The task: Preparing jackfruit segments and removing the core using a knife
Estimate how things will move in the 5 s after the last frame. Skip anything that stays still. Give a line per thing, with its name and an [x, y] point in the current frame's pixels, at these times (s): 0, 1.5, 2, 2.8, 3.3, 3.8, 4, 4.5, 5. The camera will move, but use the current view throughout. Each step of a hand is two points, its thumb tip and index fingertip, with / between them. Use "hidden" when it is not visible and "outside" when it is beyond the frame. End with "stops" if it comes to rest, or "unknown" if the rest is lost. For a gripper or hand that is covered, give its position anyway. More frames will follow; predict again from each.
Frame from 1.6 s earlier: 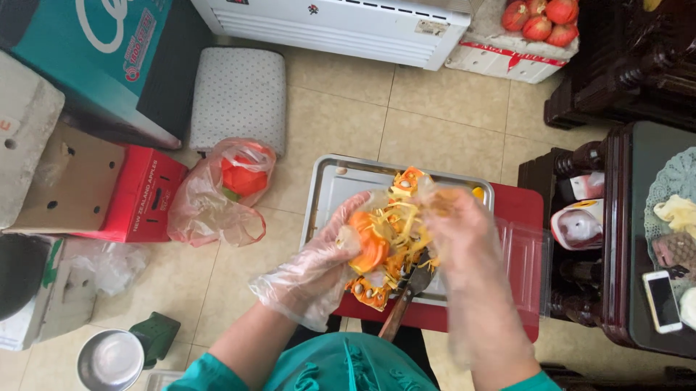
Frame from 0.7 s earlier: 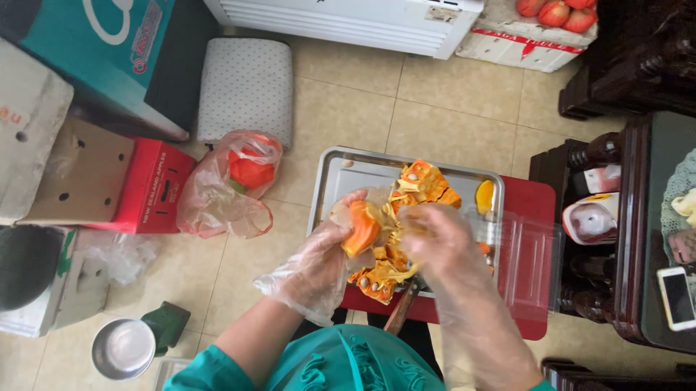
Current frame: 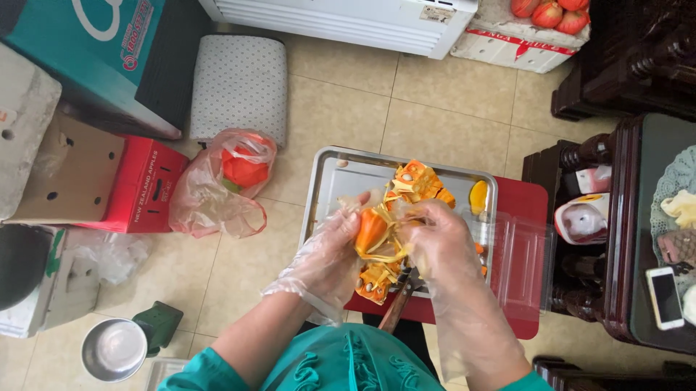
orange jackfruit segment: [373, 231] [381, 228] [374, 242] [362, 241] [353, 262] [371, 228] [374, 231] [376, 231] [374, 224]
left hand: [360, 216]/[372, 193] [402, 251]/[384, 205] [389, 245]/[390, 226] [382, 267]/[372, 271] [345, 261]/[377, 252] [379, 244]/[390, 196] [384, 254]/[391, 207] [377, 252]/[390, 206] [377, 243]/[388, 205]
right hand: [402, 239]/[399, 220] [398, 244]/[389, 210] [401, 251]/[388, 217] [368, 252]/[382, 244] [415, 253]/[392, 235] [389, 231]/[390, 231] [394, 236]/[405, 243] [391, 235]/[386, 232] [392, 239]/[387, 231]

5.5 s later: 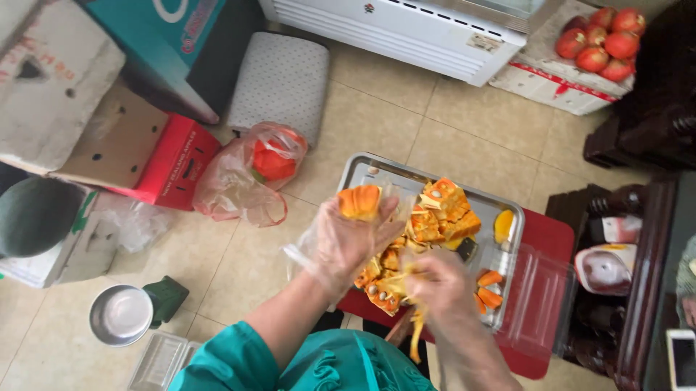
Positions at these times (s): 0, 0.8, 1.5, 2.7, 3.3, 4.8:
orange jackfruit segment: [360, 202] [384, 216] [393, 227] [328, 232] [397, 243] [377, 213]
left hand: [387, 212]/[392, 213] [375, 203]/[400, 202] [386, 216]/[401, 204] [319, 226]/[340, 202] [404, 268]/[395, 195] [360, 199]/[387, 194]
right hand: [409, 279]/[411, 283] [410, 237]/[409, 233] [430, 238]/[426, 236] [426, 224]/[427, 225] [445, 251]/[447, 220] [446, 251]/[458, 215]

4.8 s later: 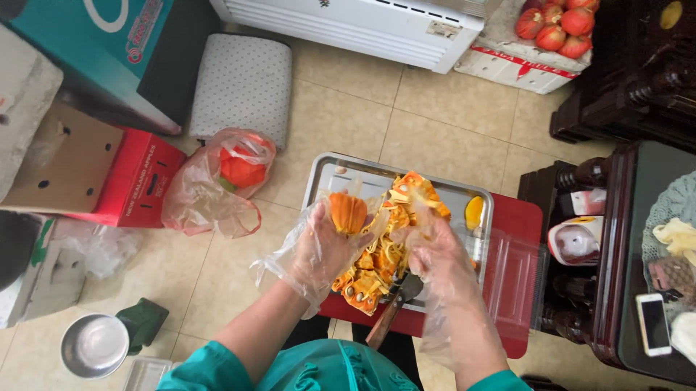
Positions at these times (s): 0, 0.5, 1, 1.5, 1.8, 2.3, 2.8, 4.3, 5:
orange jackfruit segment: [347, 213] [405, 245] [470, 279] [467, 249] stops
left hand: [321, 204]/[349, 195] [403, 243]/[402, 209] [410, 226]/[426, 226] [382, 220]/[372, 205] [378, 202]/[374, 185] [295, 204]/[317, 196] [258, 210]/[262, 204] [294, 249]/[281, 244] [376, 241]/[357, 200]
right hand: [411, 249]/[420, 210] [408, 262]/[439, 214] [492, 290]/[522, 271] [494, 263]/[522, 257] [429, 267]/[437, 246] [309, 258]/[303, 232] [369, 287]/[380, 247] [337, 210]/[345, 206] [356, 248]/[367, 213]

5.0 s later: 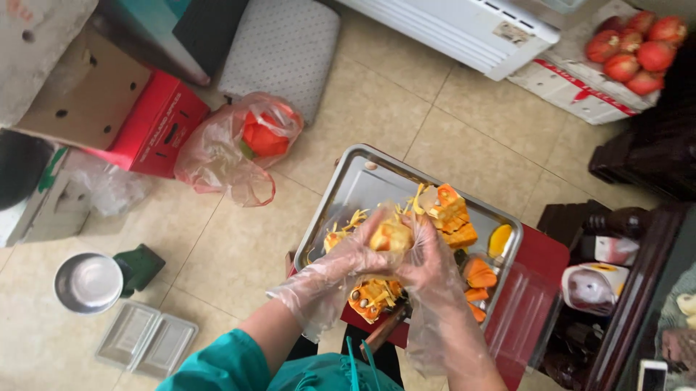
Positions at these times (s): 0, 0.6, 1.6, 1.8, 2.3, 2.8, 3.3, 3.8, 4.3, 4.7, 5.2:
jackfruit segment with pale fibres: [390, 236] [405, 229] [393, 248] [387, 249] [372, 235] [387, 261] [384, 248] [381, 246] [387, 251] [391, 253] [398, 252]
left hand: [401, 260]/[387, 208] [405, 213]/[418, 203] [419, 248]/[424, 233] [397, 293]/[402, 229] [378, 268]/[371, 203] [391, 304]/[409, 234] [388, 276]/[409, 218] [389, 249]/[398, 216] [392, 262]/[395, 212] [399, 276]/[397, 212] [407, 280]/[399, 217]
right hand: [379, 264]/[399, 228] [412, 263]/[437, 229] [467, 264]/[470, 228] [466, 261]/[471, 235] [433, 286]/[423, 263] [425, 270]/[428, 275] [444, 285]/[439, 276] [437, 273]/[442, 260] [407, 270]/[422, 274] [416, 280]/[424, 278] [429, 273]/[427, 276]

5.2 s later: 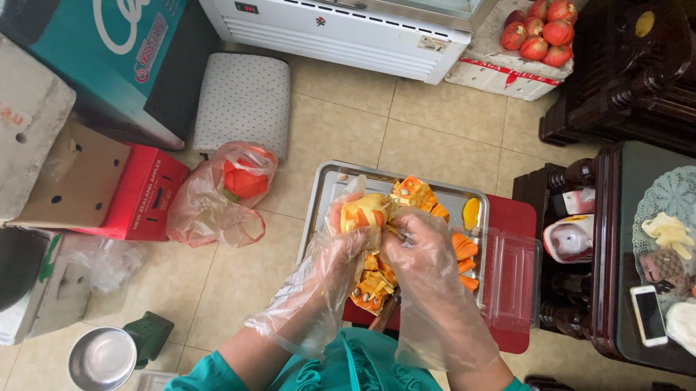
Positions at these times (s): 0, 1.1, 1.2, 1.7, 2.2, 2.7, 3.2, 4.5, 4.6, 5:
jackfruit segment with pale fibres: [364, 216] [365, 220] [365, 220] [366, 220] [365, 231] [355, 239] [365, 242] [350, 209] [341, 205] [340, 204]
left hand: [375, 233]/[360, 192] [381, 241]/[361, 201] [383, 240]/[365, 199] [389, 237]/[363, 200] [378, 248]/[365, 215] [376, 247]/[375, 222] [376, 261]/[380, 232] [354, 215]/[348, 183] [344, 207]/[340, 182] [352, 209]/[336, 181]
right hand: [390, 223]/[388, 225] [392, 240]/[390, 239] [400, 234]/[394, 236] [393, 243]/[385, 226] [408, 225]/[404, 227] [435, 229]/[430, 208] [387, 242]/[394, 242] [419, 240]/[423, 227] [417, 242]/[422, 230] [378, 240]/[390, 208]

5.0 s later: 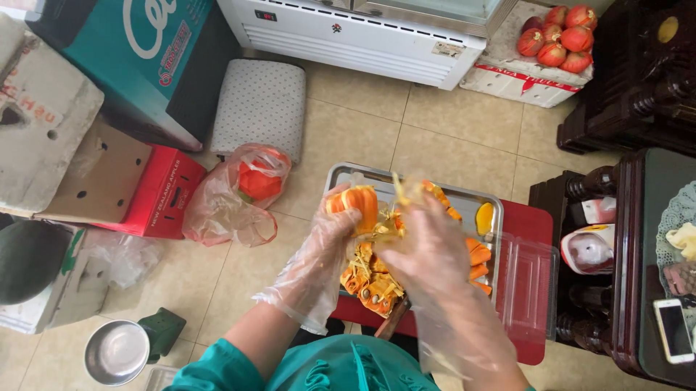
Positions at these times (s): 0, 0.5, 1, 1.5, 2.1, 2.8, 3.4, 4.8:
jackfruit segment with pale fibres: [353, 207] [331, 187] [360, 227] [373, 239] [378, 249] [373, 232] [379, 223] [383, 227]
left hand: [365, 213]/[350, 185] [330, 191]/[345, 173] [353, 236]/[367, 196] [373, 256]/[385, 215] [380, 245]/[408, 225] [370, 226]/[403, 211] [376, 240]/[380, 197] [384, 253]/[387, 207]
right hand: [391, 244]/[403, 213] [385, 245]/[389, 259] [407, 241]/[410, 225] [405, 246]/[404, 232] [412, 252]/[406, 241] [421, 241]/[417, 230] [404, 229]/[399, 225] [401, 243]/[397, 226]

